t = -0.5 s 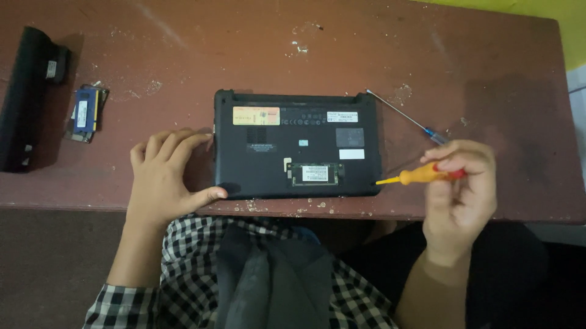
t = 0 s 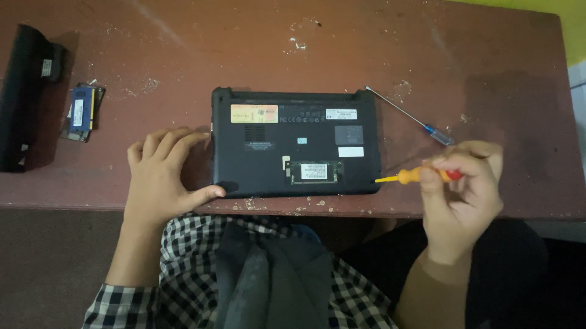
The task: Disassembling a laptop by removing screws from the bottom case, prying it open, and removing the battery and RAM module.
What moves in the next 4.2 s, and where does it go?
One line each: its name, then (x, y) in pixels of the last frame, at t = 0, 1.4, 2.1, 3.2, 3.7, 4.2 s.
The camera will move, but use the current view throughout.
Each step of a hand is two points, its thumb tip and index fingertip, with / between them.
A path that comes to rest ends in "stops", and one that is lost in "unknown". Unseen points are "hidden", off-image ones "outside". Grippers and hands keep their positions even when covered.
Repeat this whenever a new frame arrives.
yellow screwdriver with red cap: (418, 175) (425, 166) (420, 169) (398, 172) (410, 171) (408, 179)
right hand: (422, 166)/(434, 164) (452, 163)/(452, 148) (433, 173)/(451, 158) (395, 170)/(402, 159) (427, 168)/(422, 162) (416, 190)/(418, 173)

